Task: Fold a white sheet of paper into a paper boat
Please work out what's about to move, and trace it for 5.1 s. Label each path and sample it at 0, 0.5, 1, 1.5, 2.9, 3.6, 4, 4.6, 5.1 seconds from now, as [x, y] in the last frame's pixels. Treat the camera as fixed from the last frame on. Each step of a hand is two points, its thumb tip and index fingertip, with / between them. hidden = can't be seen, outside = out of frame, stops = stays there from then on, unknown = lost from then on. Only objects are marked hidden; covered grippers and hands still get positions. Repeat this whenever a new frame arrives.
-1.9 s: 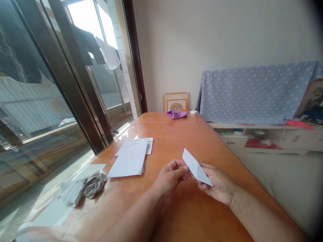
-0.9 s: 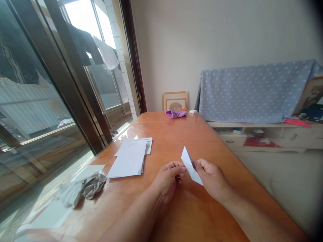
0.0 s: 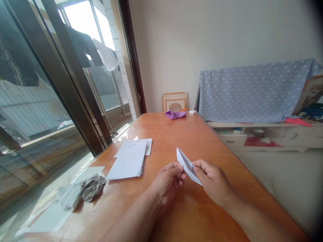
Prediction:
white paper boat: [188, 167] [188, 168] [187, 169] [189, 176] [191, 175] [191, 176] [192, 175] stops
left hand: [185, 168]/[181, 169] [183, 169]/[181, 167] [182, 171]/[183, 170] [178, 171]/[177, 166] [178, 173]/[183, 171] [180, 180]/[185, 177] [178, 178]/[184, 177] [182, 182]/[182, 172] [175, 177]/[176, 170]
right hand: [195, 168]/[190, 171] [193, 168]/[192, 173] [193, 168]/[192, 173] [195, 172]/[193, 176] [195, 184]/[190, 175] [207, 181]/[201, 182] [205, 178]/[203, 182] [203, 178]/[197, 170] [210, 176]/[206, 172]

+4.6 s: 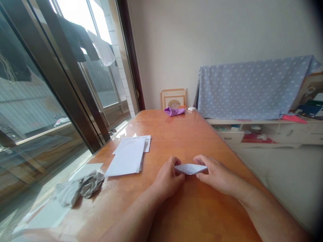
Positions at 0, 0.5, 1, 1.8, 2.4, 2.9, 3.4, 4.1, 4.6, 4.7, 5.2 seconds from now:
white paper boat: [191, 169] [189, 169] [188, 169] [198, 143] [203, 135] [198, 129] [198, 131] stops
left hand: [180, 177]/[181, 168] [174, 173]/[175, 166] [169, 170]/[172, 163] [167, 167]/[170, 162] [167, 166]/[169, 163] [168, 164]/[169, 164] [169, 163]/[170, 164] stops
right hand: [201, 174]/[195, 166] [208, 171]/[205, 167] [208, 169]/[208, 172] [214, 151]/[213, 154] [215, 141]/[214, 144] [208, 132]/[209, 132] unknown

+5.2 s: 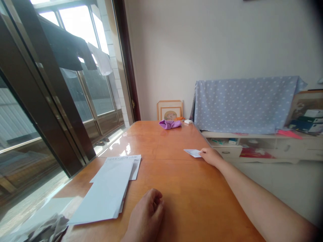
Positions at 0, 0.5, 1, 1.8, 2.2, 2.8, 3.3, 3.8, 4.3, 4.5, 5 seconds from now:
white paper boat: [193, 153] [171, 172] [168, 179] [164, 182] [164, 182] [163, 188] [165, 190] [164, 193] [163, 190] [159, 185] [160, 183]
left hand: [161, 202]/[161, 204] [158, 192]/[158, 190] [155, 191]/[157, 188] [155, 191]/[156, 193] [156, 192]/[158, 194] [156, 194]/[154, 201] [158, 195]/[158, 193] [159, 195]/[158, 195] [157, 194]/[155, 196] [155, 191]/[154, 193] [155, 190]/[156, 190]
right hand: [198, 153]/[198, 152] [175, 174]/[173, 180] [171, 185]/[168, 190] [166, 182]/[166, 194] [166, 184]/[165, 196] [166, 184]/[164, 196] [165, 186]/[171, 196] [166, 191]/[170, 201] [164, 190]/[166, 201] [163, 201]/[161, 200] [167, 194]/[168, 192]

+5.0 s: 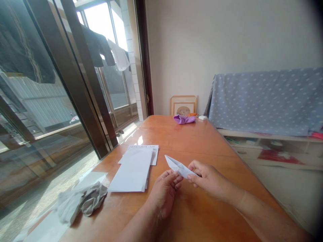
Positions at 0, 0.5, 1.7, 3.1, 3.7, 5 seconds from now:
white paper boat: [180, 168] [196, 155] [214, 149] stops
left hand: [178, 172]/[178, 172] [181, 176]/[180, 177] [184, 176]/[183, 179] [155, 171]/[154, 166] [147, 174]/[147, 171] [143, 172]/[144, 171]
right hand: [188, 177]/[189, 175] [204, 159]/[203, 158] [219, 152]/[220, 144] [197, 202]/[207, 212] [202, 208]/[204, 214] [202, 212]/[204, 217]

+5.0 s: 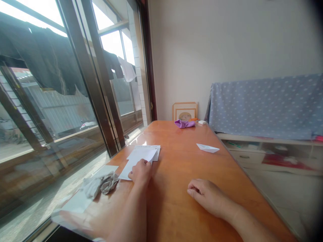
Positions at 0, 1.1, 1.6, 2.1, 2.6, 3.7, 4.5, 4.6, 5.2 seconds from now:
white sheet of paper: [142, 158] [174, 167] [187, 176] [192, 174] [197, 183] [195, 185] [195, 185] [197, 190] [196, 190]
left hand: [147, 164]/[148, 164] [165, 157]/[165, 157] [173, 162]/[174, 159] [176, 172]/[176, 167] [178, 178]/[181, 170] [183, 187]/[181, 179] [190, 203]/[191, 203] [192, 208]/[193, 207] [199, 225]/[196, 200]
right hand: [192, 191]/[193, 195] [201, 167]/[199, 165] [209, 179]/[193, 166] [206, 179]/[195, 169] [206, 189]/[195, 181] [209, 192]/[215, 195] unknown

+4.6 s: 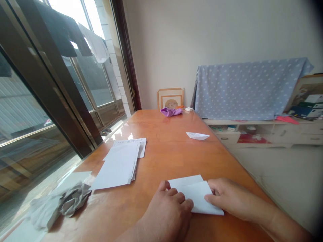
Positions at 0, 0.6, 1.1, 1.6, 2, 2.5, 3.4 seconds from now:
left hand: [188, 214]/[188, 211] [196, 229]/[190, 198] [190, 212]/[185, 202] [187, 213]/[184, 197] [188, 212]/[185, 192] stops
right hand: [206, 196]/[214, 200] [203, 185]/[213, 192] [203, 186]/[212, 193] [204, 184]/[211, 191] [205, 183]/[211, 190] [204, 180]/[209, 186] [207, 186]/[200, 177]

